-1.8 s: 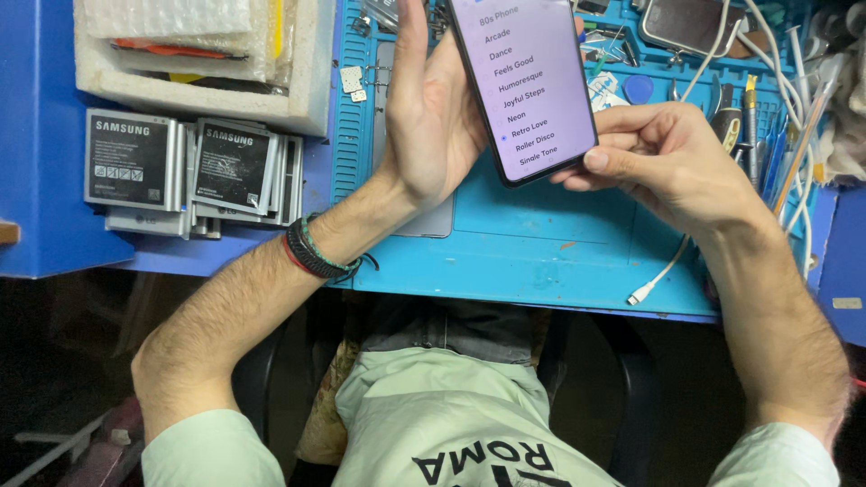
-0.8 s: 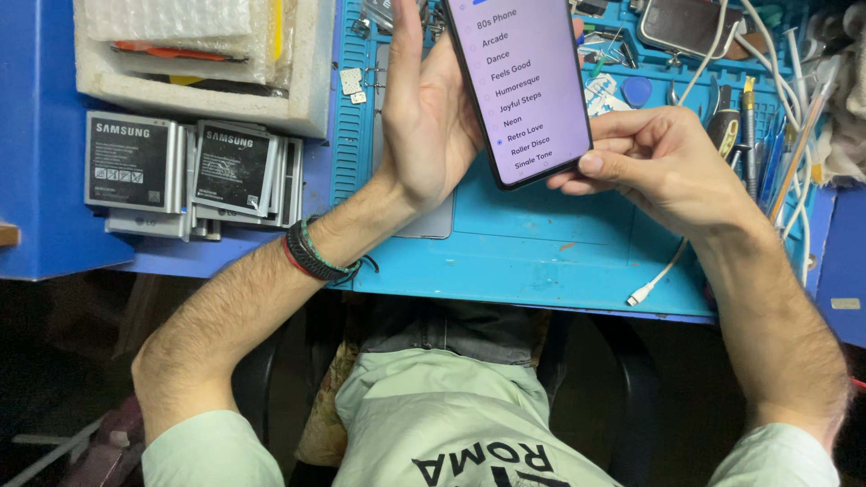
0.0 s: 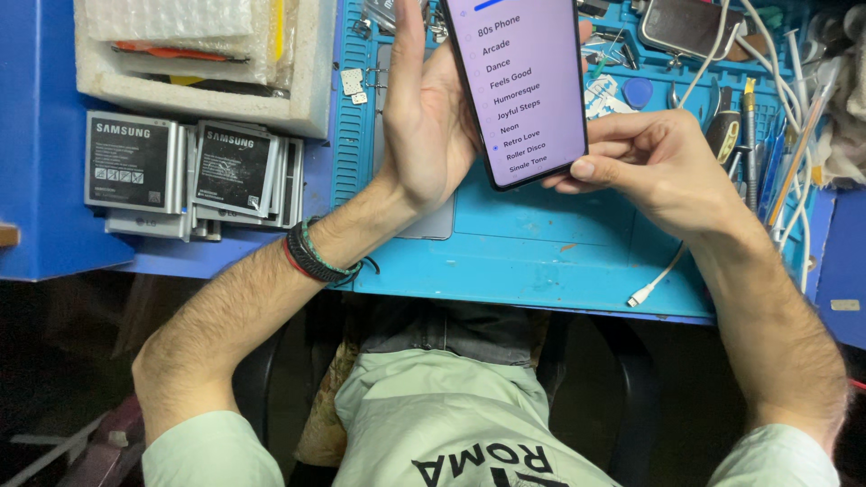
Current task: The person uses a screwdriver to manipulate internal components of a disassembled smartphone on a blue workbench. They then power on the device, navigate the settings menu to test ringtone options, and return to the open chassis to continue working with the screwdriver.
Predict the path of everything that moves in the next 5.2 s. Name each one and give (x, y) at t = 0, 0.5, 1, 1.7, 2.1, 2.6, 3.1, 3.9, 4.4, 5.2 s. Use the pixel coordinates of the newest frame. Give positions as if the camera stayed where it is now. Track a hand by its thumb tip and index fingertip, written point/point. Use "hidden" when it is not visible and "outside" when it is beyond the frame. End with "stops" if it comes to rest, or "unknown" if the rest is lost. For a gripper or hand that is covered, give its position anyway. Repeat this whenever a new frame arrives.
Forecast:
black smartphone with open back: (517, 81) (516, 81) (514, 79) (514, 78) (533, 56) (501, 85) (500, 149) (496, 158) stops
left hand: (401, 15)/(552, 3) (402, 14)/(564, 6) (398, 22)/(521, 45) (397, 19)/(524, 29) (570, 94)/(524, 2) (595, 174)/(538, 8) (582, 275)/(563, 66) (588, 276)/(560, 71) (586, 275)/(559, 66) (581, 274)/(560, 59)
right hand: (573, 178)/(553, 152) (570, 177)/(553, 153) (571, 175)/(551, 145) (576, 178)/(550, 143) (569, 158)/(574, 130) (639, 147)/(614, 120) (658, 184)/(640, 183) (650, 181)/(634, 186) stops

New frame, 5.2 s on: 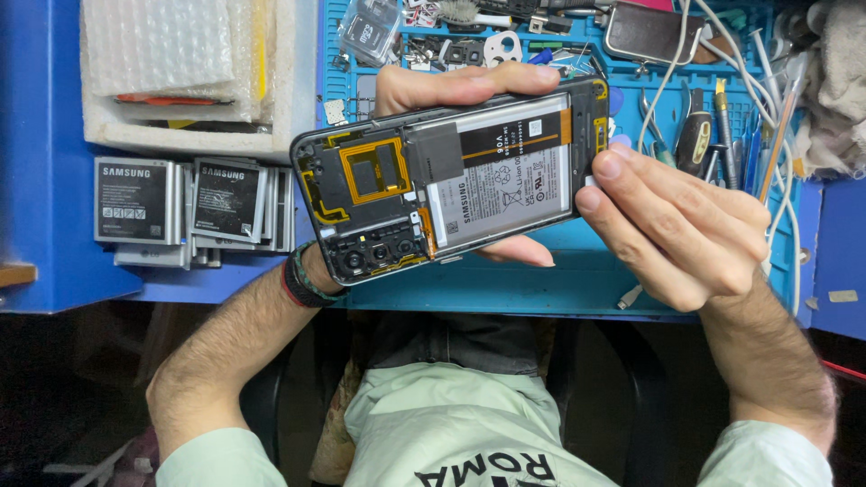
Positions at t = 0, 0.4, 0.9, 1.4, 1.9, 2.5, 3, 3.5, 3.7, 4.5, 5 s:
black smartphone with open back: (453, 177) (453, 148) (502, 62) (502, 63) (489, 72) (494, 73) (497, 75) (498, 75) (497, 75) (482, 78) (572, 159)
left hand: (542, 285)/(490, 94) (533, 262)/(484, 70) (405, 72)/(486, 21) (482, 103)/(485, 32) (491, 114)/(474, 37) (483, 123)/(478, 41) (477, 126)/(479, 35) (449, 116)/(472, 36) (443, 109)/(470, 32) (394, 72)/(488, 23) (461, 114)/(521, 48)
right hand: (607, 195)/(587, 195) (604, 185)/(591, 176) (581, 144)/(579, 110) (584, 143)/(575, 112) (579, 136)/(567, 124) (567, 147)/(565, 122) (566, 144)/(569, 122) (569, 142)/(568, 120) (570, 145)/(568, 122) (576, 138)/(546, 133) (677, 228)/(656, 200)

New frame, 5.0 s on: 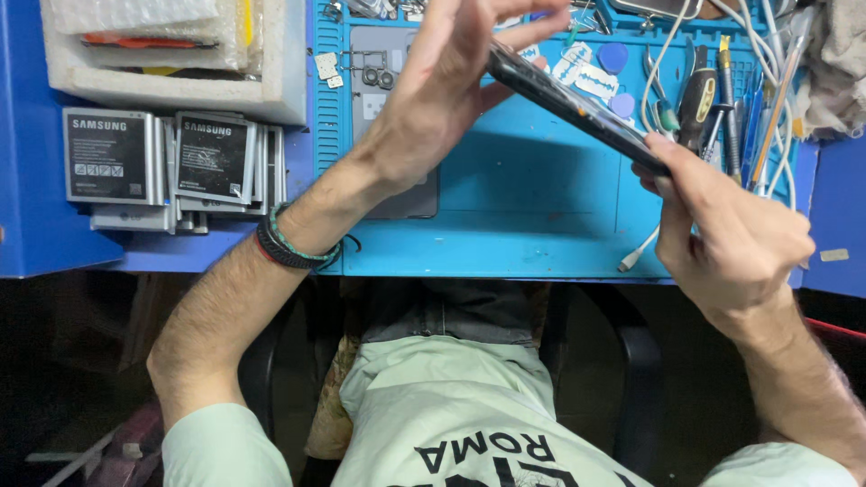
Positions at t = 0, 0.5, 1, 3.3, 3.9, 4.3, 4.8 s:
black smartphone with open back: (575, 108) (542, 194) (547, 201) (534, 202) stops
black precision screwdriver: (713, 133) (713, 133) (713, 133) (712, 176) (779, 185) (767, 232) (750, 242)
left hand: (468, 38)/outside (510, 236)/(524, 159) (486, 252)/(544, 142) (334, 141)/(359, 158) (446, 158)/(425, 158) (631, 190)/(620, 203) (623, 195)/(625, 213)
right hand: (680, 180)/(660, 152) (643, 248)/(629, 228) (635, 256)/(619, 240) (771, 199)/(720, 168) (825, 193)/(791, 162) (746, 224)/(738, 244) (737, 248)/(757, 248)

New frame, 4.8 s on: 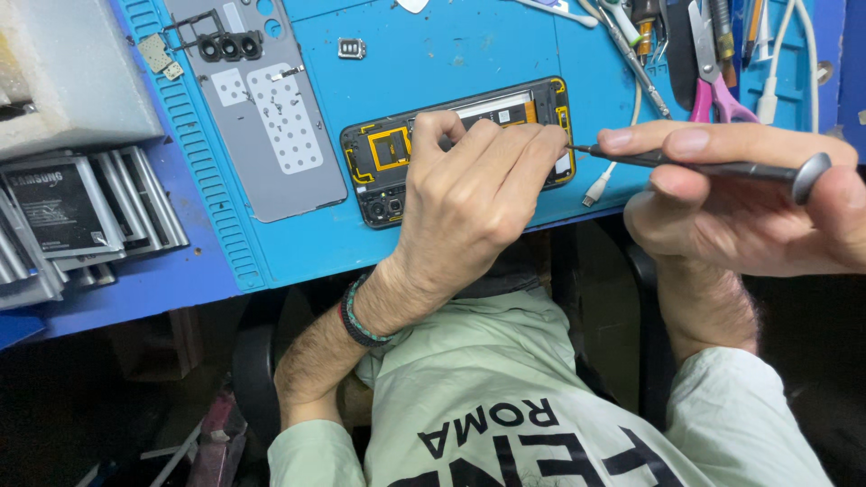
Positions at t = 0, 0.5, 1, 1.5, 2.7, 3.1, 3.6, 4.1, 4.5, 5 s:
black precision screwdriver: (710, 164) (711, 141) (662, 140) (644, 148) (648, 134) (657, 133) (642, 124) (642, 137) (636, 143) (677, 133)
left hand: (540, 130)/(553, 150) (566, 133)/(565, 145) (571, 123)/(557, 173) (560, 127)/(554, 167) (199, 155)/(194, 163) (167, 125)/(201, 164) (192, 119)/(224, 179) (440, 160)/(437, 191) (510, 167)/(511, 189) (526, 159)/(533, 153)
right hand: (708, 164)/(735, 158) (682, 148)/(843, 148) (610, 143)/(756, 146) (598, 167)/(729, 177) (701, 126)/(689, 109) (666, 113)/(688, 118) (653, 114)/(744, 90) (622, 137)/(720, 118) (604, 131)/(722, 118) (649, 111)/(807, 106)

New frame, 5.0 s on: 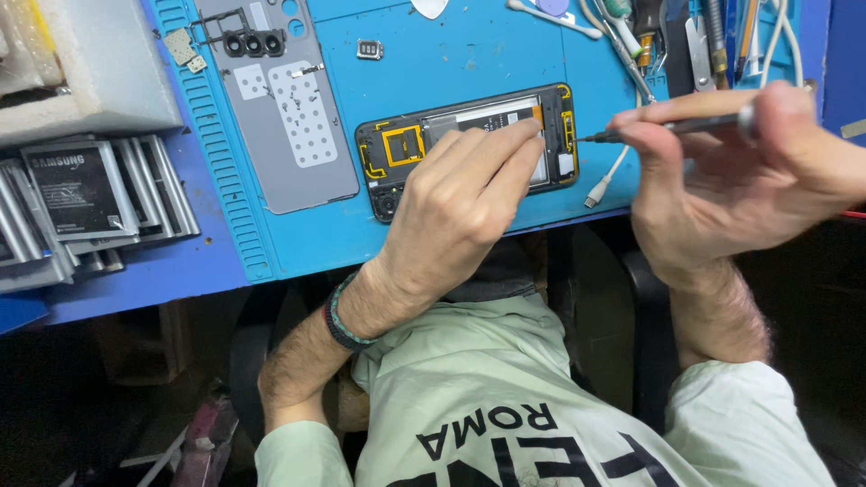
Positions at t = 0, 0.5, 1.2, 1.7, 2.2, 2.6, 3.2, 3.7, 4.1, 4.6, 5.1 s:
black precision screwdriver: (674, 127) (711, 143) (668, 110) (642, 97) (636, 105) (626, 112) (637, 111) (642, 107) (636, 106) (638, 99) (637, 96)
left hand: (531, 155)/(537, 150) (556, 139)/(574, 141) (576, 151)/(565, 144) (581, 178)/(557, 133) (213, 154)/(179, 121) (215, 115)/(234, 131) (220, 96)/(244, 144) (241, 94)/(255, 147) (224, 86)/(240, 138) (224, 89)/(242, 138) (238, 80)/(249, 115)
right hand: (646, 113)/(790, 104) (687, 147)/(864, 134) (620, 114)/(766, 97) (656, 117)/(734, 81) (609, 102)/(716, 82) (660, 120)/(709, 78) (653, 107)/(721, 69) (636, 94)/(727, 72) (623, 102)/(719, 84) (628, 94)/(730, 63) (638, 93)/(713, 72)

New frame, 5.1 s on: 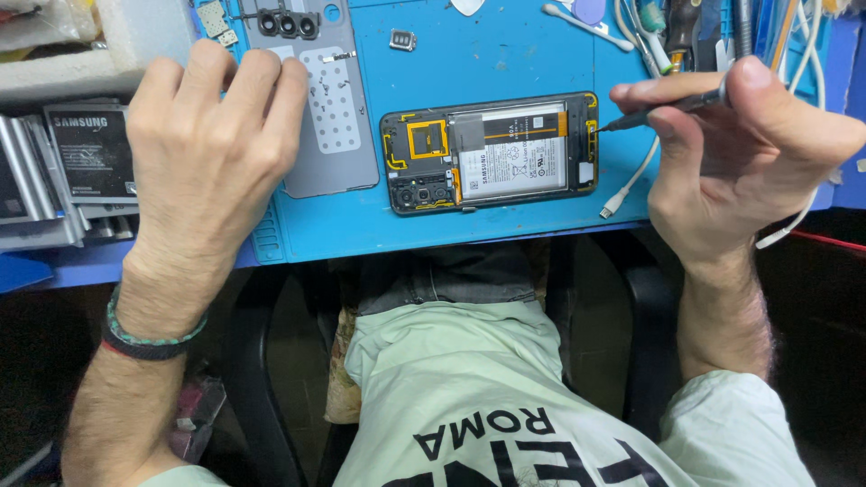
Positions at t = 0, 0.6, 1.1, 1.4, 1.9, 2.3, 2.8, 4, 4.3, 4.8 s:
black precision screwdriver: (670, 110) (673, 117) (672, 112) (679, 107) (685, 118) (721, 112) (721, 119) (694, 145) (663, 156) (653, 163)
left hand: (272, 59)/(278, 95) (524, 176)/(517, 152) (585, 116)/(586, 146) (591, 123)/(591, 148) (593, 120)/(593, 144) (607, 129)/(605, 145) (345, 100)/(362, 118) (626, 175)/(656, 136) (665, 187)/(635, 149) (664, 187)/(631, 158)
right hand: (670, 107)/(751, 91) (695, 113)/(735, 78) (729, 110)/(758, 58) (743, 107)/(779, 51) (724, 108)/(772, 67) (784, 102)/(811, 69) (792, 113)/(789, 82) (672, 136)/(724, 126) (704, 153)/(715, 129) (677, 155)/(710, 134)

